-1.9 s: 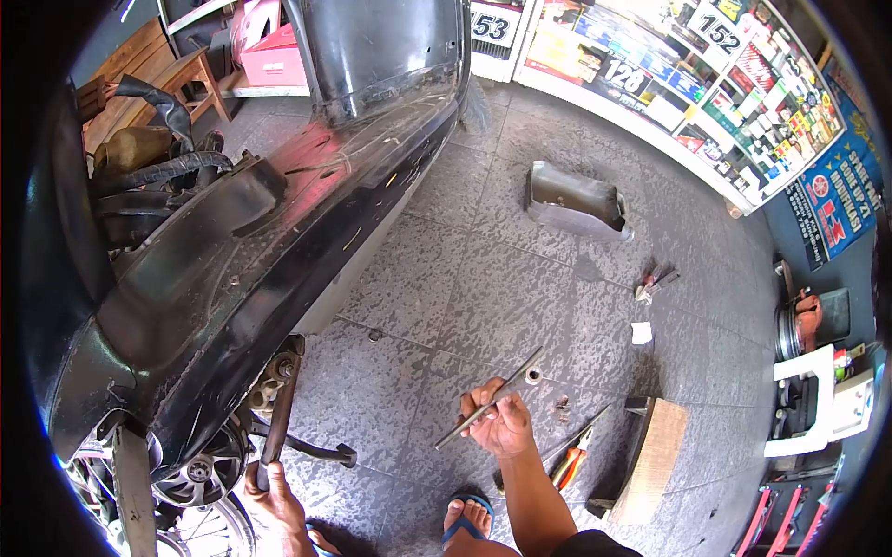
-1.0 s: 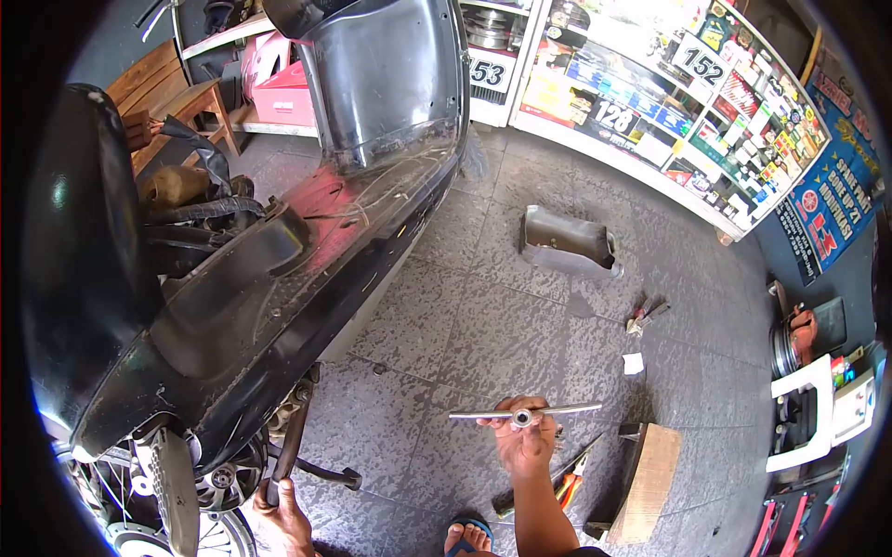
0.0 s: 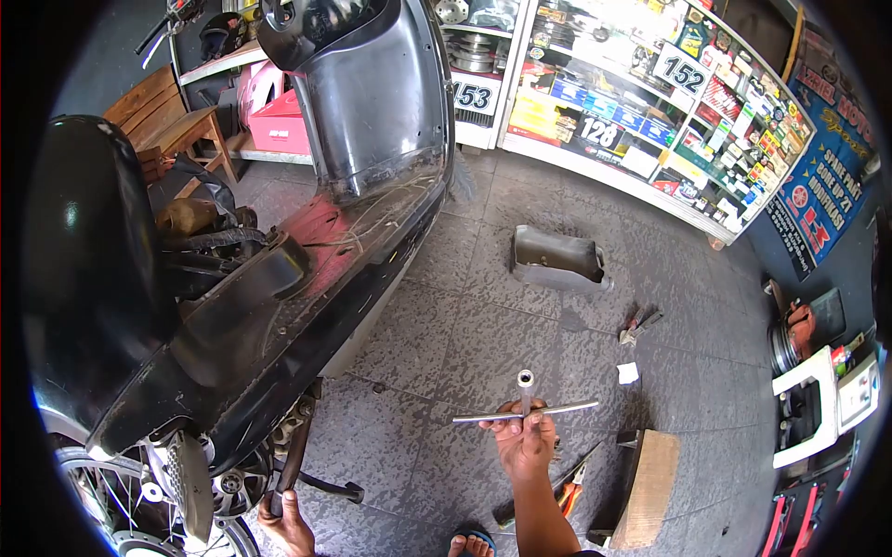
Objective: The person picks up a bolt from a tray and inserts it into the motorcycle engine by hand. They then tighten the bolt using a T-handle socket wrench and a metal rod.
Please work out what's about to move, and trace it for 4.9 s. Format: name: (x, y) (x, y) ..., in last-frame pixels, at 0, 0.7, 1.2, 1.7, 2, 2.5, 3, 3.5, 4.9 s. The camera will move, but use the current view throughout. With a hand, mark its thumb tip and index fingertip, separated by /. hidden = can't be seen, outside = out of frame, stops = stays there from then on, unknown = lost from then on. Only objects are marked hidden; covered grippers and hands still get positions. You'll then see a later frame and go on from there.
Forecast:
T-handle socket wrench: (525, 401) (505, 457) (491, 456) stops
gray cut-open plastic jug tray: (557, 259) (557, 259) (557, 259) (555, 260) (508, 308) (487, 376) stops
right hand: (539, 413)/(521, 412) (516, 468)/(508, 472) (513, 416)/(520, 424) (514, 280)/(522, 267) (468, 340)/(473, 342) (497, 386)/(495, 385) (491, 390)/(496, 384) (512, 368)/(513, 350) (426, 451)/(423, 445)

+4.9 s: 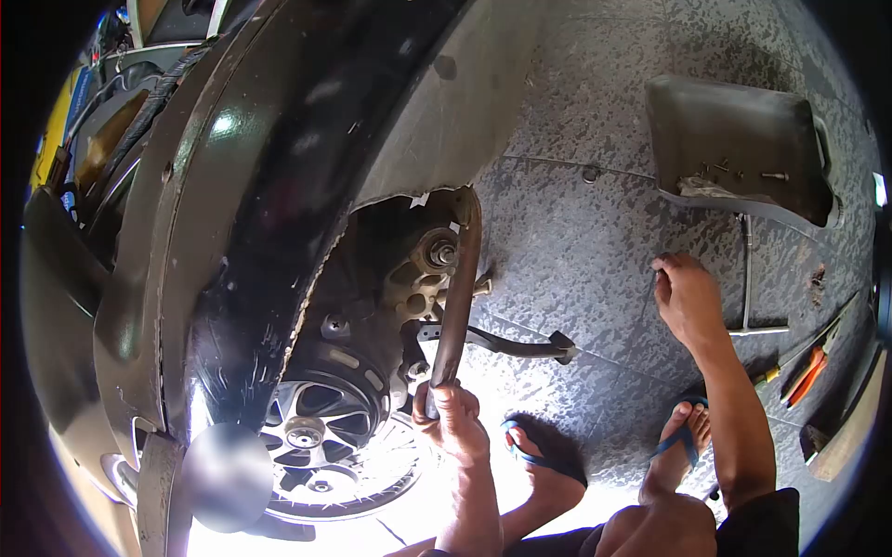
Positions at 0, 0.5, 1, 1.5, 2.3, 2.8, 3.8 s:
small metal nut: (658, 270) (694, 276) stops
left hand: (438, 387)/(455, 386) (438, 387)/(455, 384) (436, 387)/(454, 385) (444, 378)/(464, 385) (522, 477)/(516, 472) (501, 502)/(497, 498) (439, 368)/(454, 373)
right hand: (664, 275)/(659, 264) (579, 243)/(574, 237) (482, 191)/(470, 190) (477, 179)/(457, 192) (452, 184)/(444, 196) (453, 176)/(432, 191) (465, 180)/(443, 209)

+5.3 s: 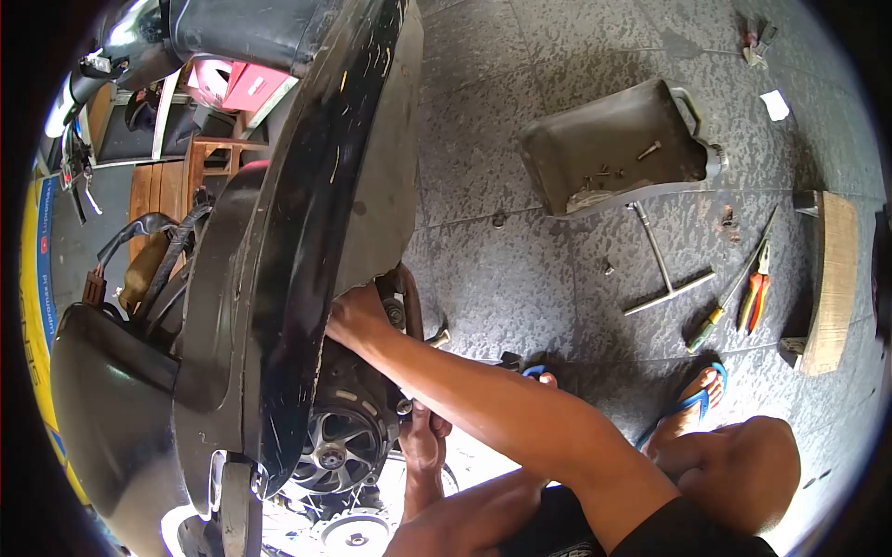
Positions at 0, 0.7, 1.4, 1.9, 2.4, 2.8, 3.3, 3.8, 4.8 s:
rusty curved metal rod: (414, 323) (414, 325) (414, 323) (413, 320) (413, 315) (419, 359) (419, 351) stops
left hand: (417, 392)/(433, 402) (436, 391)/(434, 405) (442, 395)/(436, 401) (437, 397)/(438, 401) (435, 396)/(438, 396) (432, 400)/(436, 412) (425, 392)/(440, 399) (427, 387)/(437, 403) (431, 409)/(448, 408)
right hand: (309, 281)/(304, 252) (297, 296)/(289, 276) (304, 298)/(297, 272) (304, 286)/(292, 260) (304, 258)/(302, 231) (310, 238)/(305, 216) (311, 253)/(323, 231) (317, 255)/(319, 233) (325, 259)/(323, 231)

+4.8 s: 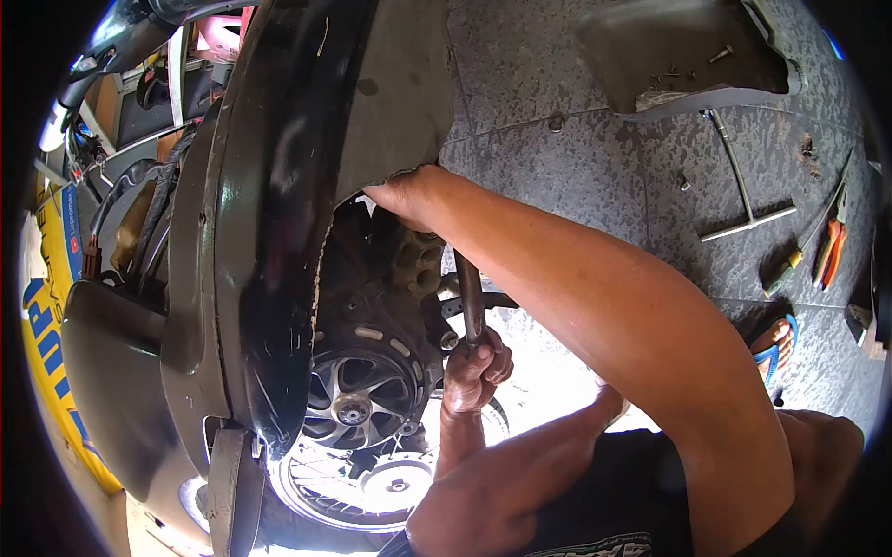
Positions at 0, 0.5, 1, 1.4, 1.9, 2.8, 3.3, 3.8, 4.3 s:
gray cut-open plastic jug tray: (683, 53) (683, 53) (683, 53) (683, 53) (683, 53) (683, 53) (686, 49) outside outside
rusty curved metal rod: (467, 273) (469, 274) (469, 275) (469, 277) (469, 279) (464, 253) stops
left hand: (480, 345)/(500, 343) (466, 333)/(497, 346) (463, 325)/(494, 341) stops
right hand: (340, 169)/(340, 141) (338, 152)/(334, 140) (367, 131)/(357, 103) (360, 134)/(353, 108) (334, 150)/(327, 133) (682, 169)/(672, 157) (691, 92)/(683, 136) (705, 71)/(700, 64) (705, 101)/(704, 93)

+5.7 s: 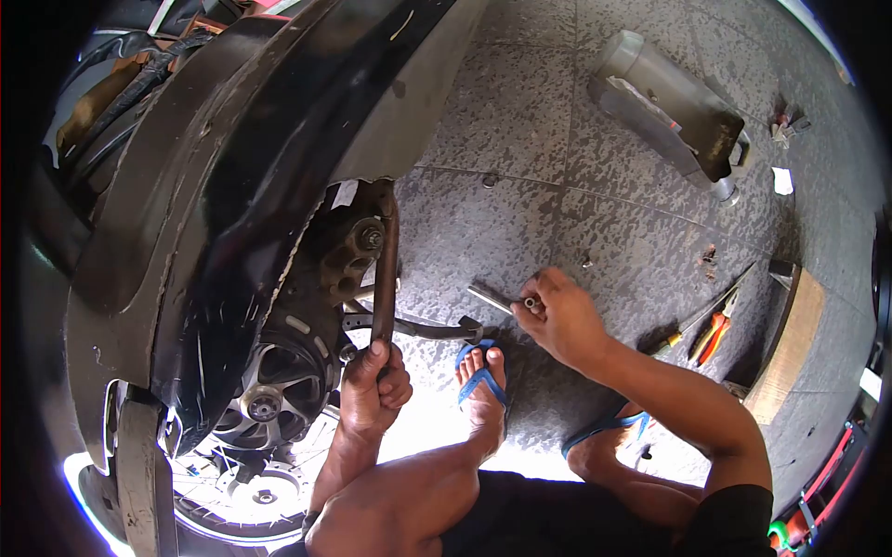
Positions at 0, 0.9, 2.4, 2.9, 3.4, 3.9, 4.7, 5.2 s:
T-handle socket wrench: (527, 305) (525, 270) (497, 310) (456, 324) (470, 276) (465, 192) (420, 170) (429, 165)
left hand: (373, 337)/(395, 361) (372, 338)/(394, 362) (363, 337)/(395, 363) stops
right hand: (523, 305)/(533, 295) (517, 288)/(525, 285) (522, 238)/(493, 310) (510, 247)/(474, 302) (501, 246)/(484, 255) (482, 174)/(471, 179) (420, 143)/(411, 160) (429, 144)/(400, 156)

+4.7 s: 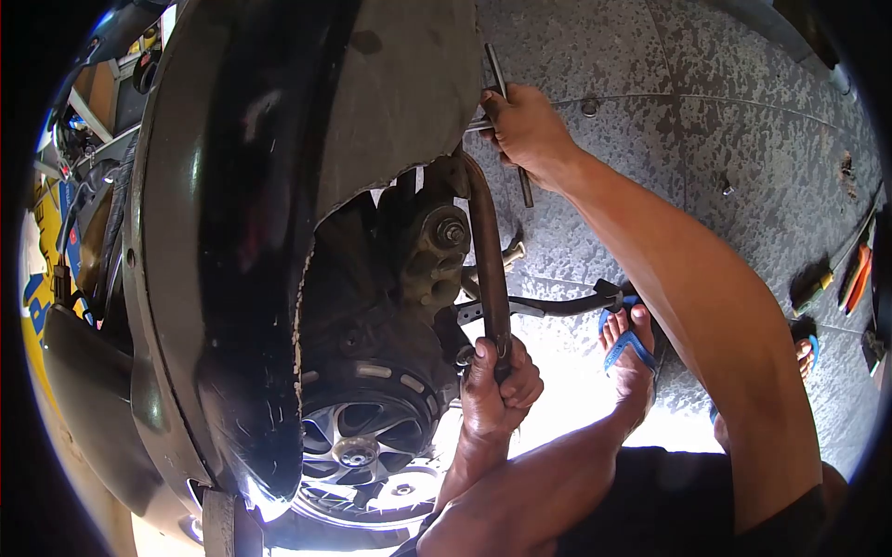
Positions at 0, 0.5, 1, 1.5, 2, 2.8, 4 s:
T-handle socket wrench: (485, 125) (493, 118) (498, 110) (501, 110) (502, 109) (497, 117) (493, 119)
right hand: (483, 90)/(482, 112) (493, 88)/(466, 113) (505, 75)/(475, 65) (504, 73)/(487, 120) (521, 71)/(473, 74) (500, 76)/(490, 120) (487, 98)/(500, 128)

